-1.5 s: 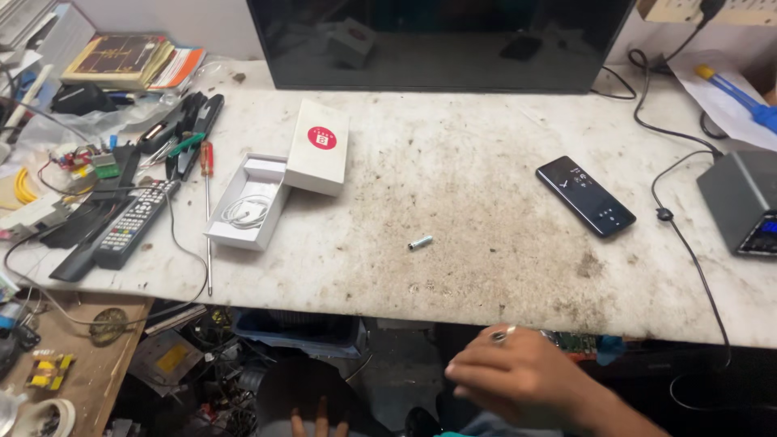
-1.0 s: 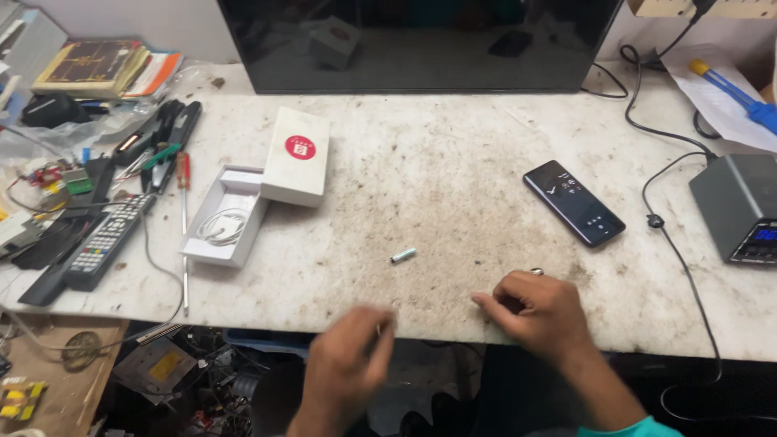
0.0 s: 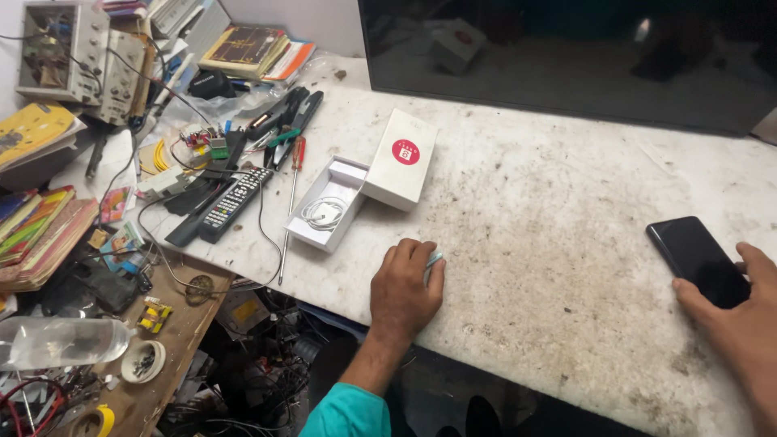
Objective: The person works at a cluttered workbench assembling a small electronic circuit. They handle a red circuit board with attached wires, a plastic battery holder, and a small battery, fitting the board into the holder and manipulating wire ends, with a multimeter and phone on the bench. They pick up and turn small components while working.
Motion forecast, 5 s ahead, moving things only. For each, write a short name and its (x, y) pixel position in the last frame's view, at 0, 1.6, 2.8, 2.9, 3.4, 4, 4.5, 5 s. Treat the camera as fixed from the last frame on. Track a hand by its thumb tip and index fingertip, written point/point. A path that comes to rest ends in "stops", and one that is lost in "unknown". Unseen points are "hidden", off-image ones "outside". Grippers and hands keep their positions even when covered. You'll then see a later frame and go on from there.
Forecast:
black smartphone: (698, 261) hidden hidden hidden (757, 275) stops
blue digital multimeter: hidden outside outside hidden (414, 361) (577, 349) hidden hidden
red multimeter probe: hidden outside hidden hidden (421, 379) (533, 431) hidden hidden
left hand: (439, 262)/(432, 248) outside unknown

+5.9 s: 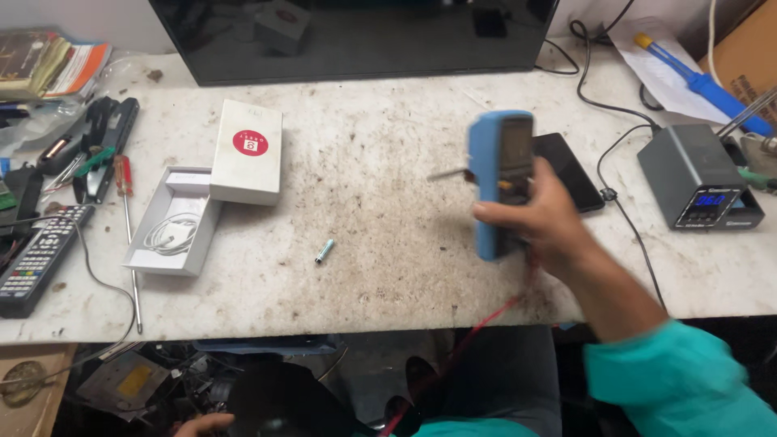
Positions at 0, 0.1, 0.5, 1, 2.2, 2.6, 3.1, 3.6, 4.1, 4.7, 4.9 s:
small light-blue battery: (324, 251) (324, 251) (324, 251) (324, 251) (370, 265) (371, 266) (375, 264) (378, 265) (378, 273) (389, 273) (406, 263)
blue digital multimeter: (504, 185) (471, 169) (442, 165) stops
red multimeter probe: hidden hidden hidden (264, 385) (363, 328) (364, 326) (370, 334) (371, 341) (376, 337) (372, 343) (336, 327)
black multimeter probe: hidden hidden (261, 379) (249, 384) (338, 307) (338, 304) (364, 317) (370, 324) (369, 330) (385, 332) (403, 319)
left hand: (252, 391)/(250, 383) (261, 389)/(259, 380) (264, 384)/(258, 362) (255, 386)/(259, 387) (353, 371)/(347, 326) (353, 367)/(351, 327) (348, 365)/(349, 322) (351, 370)/(362, 328) (353, 368)/(368, 335) (351, 354)/(372, 363) (326, 351)/(332, 329)
right hand: (480, 211)/(505, 163) (440, 193)/(479, 154) (437, 188)/(463, 160) (438, 182)/(454, 190) (394, 272)/(373, 259) (394, 274)/(375, 262) (398, 273)/(379, 260) (399, 279)/(384, 266) (398, 290)/(386, 275) (415, 294)/(405, 278) (426, 284)/(419, 268)

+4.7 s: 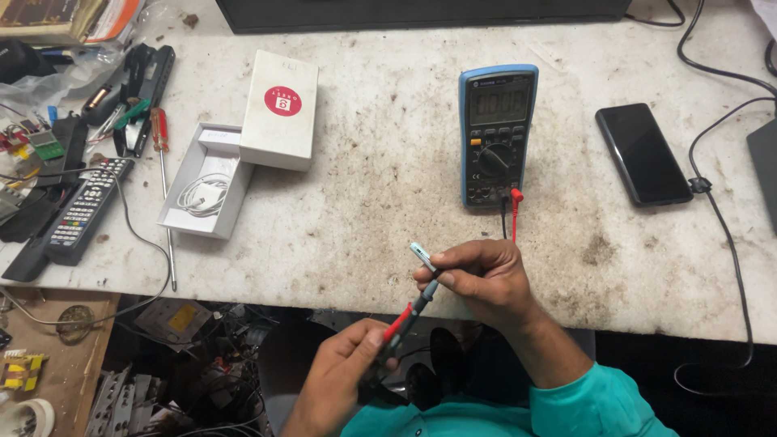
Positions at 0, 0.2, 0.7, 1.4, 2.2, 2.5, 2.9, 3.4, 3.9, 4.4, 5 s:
small light-blue battery: (422, 256) (442, 247) (419, 283) (417, 286) (413, 288) (411, 285) (411, 285) (420, 210) (378, 198) stops
blue digital multimeter: (497, 137) (497, 137) (497, 137) (497, 137) (497, 137) (497, 137) (497, 137) (497, 137) (492, 135) (490, 134) (546, 142)
red multimeter probe: (398, 323) (363, 304) hidden hidden hidden hidden hidden (388, 343) (343, 379) (351, 382) (361, 374)
black multimeter probe: (413, 316) (433, 305) (430, 337) (431, 337) (423, 337) (420, 334) (417, 334) (403, 311) (352, 347) (363, 355) (370, 349)
left hand: (376, 333)/(397, 343) (351, 327)/(359, 305) (375, 306)/(382, 266) (388, 307)/(399, 270) (385, 307)/(394, 271) (386, 307)/(395, 271) (388, 304)/(397, 268) (417, 341)/(423, 324) (367, 378)/(371, 368) (373, 383)/(377, 371) (390, 389)/(380, 343)
right hand: (449, 281)/(439, 262) (461, 271)/(455, 254) (448, 301)/(438, 286) (448, 300)/(436, 288) (442, 300)/(433, 291) (441, 299)/(432, 288) (440, 300)/(432, 288) (433, 226)/(422, 209) (494, 171)/(501, 155) (502, 172)/(492, 160) (507, 167)/(574, 103)

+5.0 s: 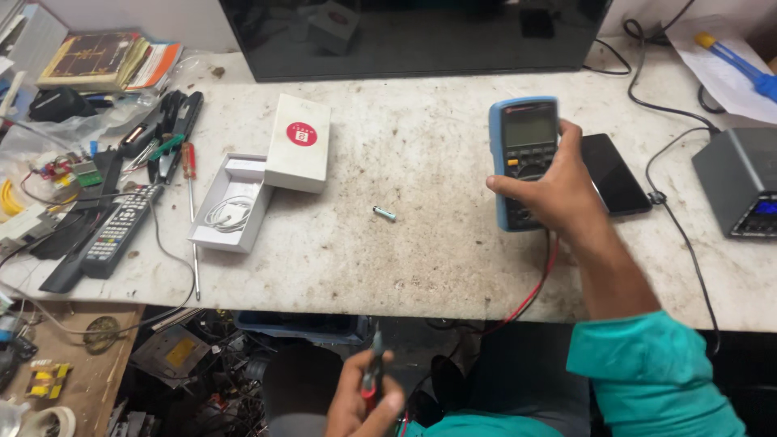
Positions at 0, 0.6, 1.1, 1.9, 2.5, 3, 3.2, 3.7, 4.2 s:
blue digital multimeter: (526, 164) (483, 238) (150, 279) (174, 222) stops
red multimeter probe: (368, 386) (407, 310) (309, 269) (153, 203) (141, 238) stops
black multimeter probe: (376, 362) (419, 286) (90, 333) (157, 220) (192, 163) stops
red circuit board with wires and green module: (58, 168) (58, 168) (58, 168) (58, 168) (58, 168) (58, 168) (59, 169) outside hidden
left hand: (398, 392)/(387, 350) (456, 303)/(435, 269) (164, 308)/(165, 294) (152, 153)/(121, 111) (25, 355)/outside (27, 189)/(4, 173) (48, 163)/(15, 147) outside unknown
right hand: (494, 184)/(546, 132) (492, 249)/(497, 205) (454, 270)/(456, 237) (458, 265)/(461, 241) (476, 259)/(481, 239) (480, 256)/(489, 241) (481, 261)/(487, 242) (483, 258)/(491, 239) (475, 258)/(483, 239)

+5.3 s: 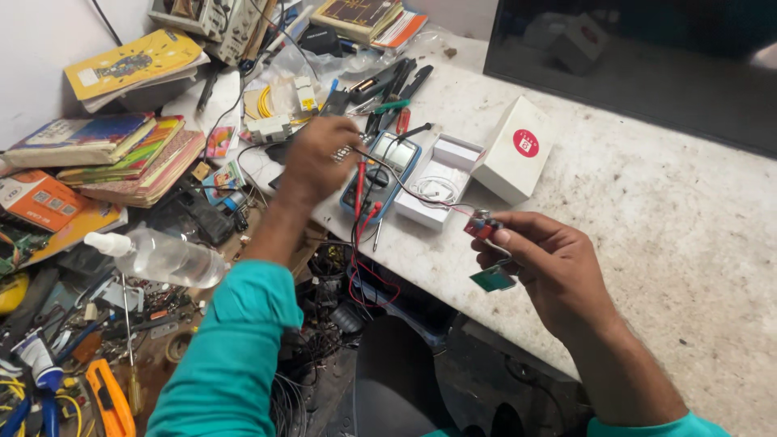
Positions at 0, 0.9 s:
left hand: (366, 151)/(368, 145) (304, 101)/(295, 124)
right hand: (503, 236)/(487, 220) outside/(751, 294)

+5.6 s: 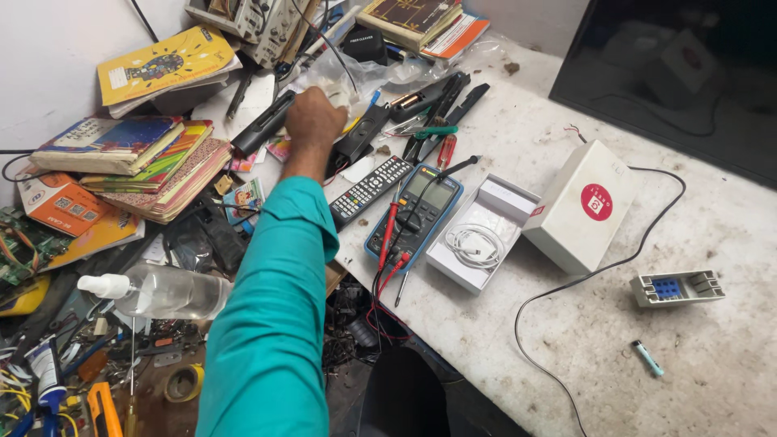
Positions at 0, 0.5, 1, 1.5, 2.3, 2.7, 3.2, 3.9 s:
grey plastic holder cover: hidden hidden (550, 187) (662, 256) (648, 257) stops
left hand: (352, 101)/(324, 94) (333, 106)/(316, 88) (539, 171)/(548, 169) (669, 251)/(674, 217) outside outside outside outside

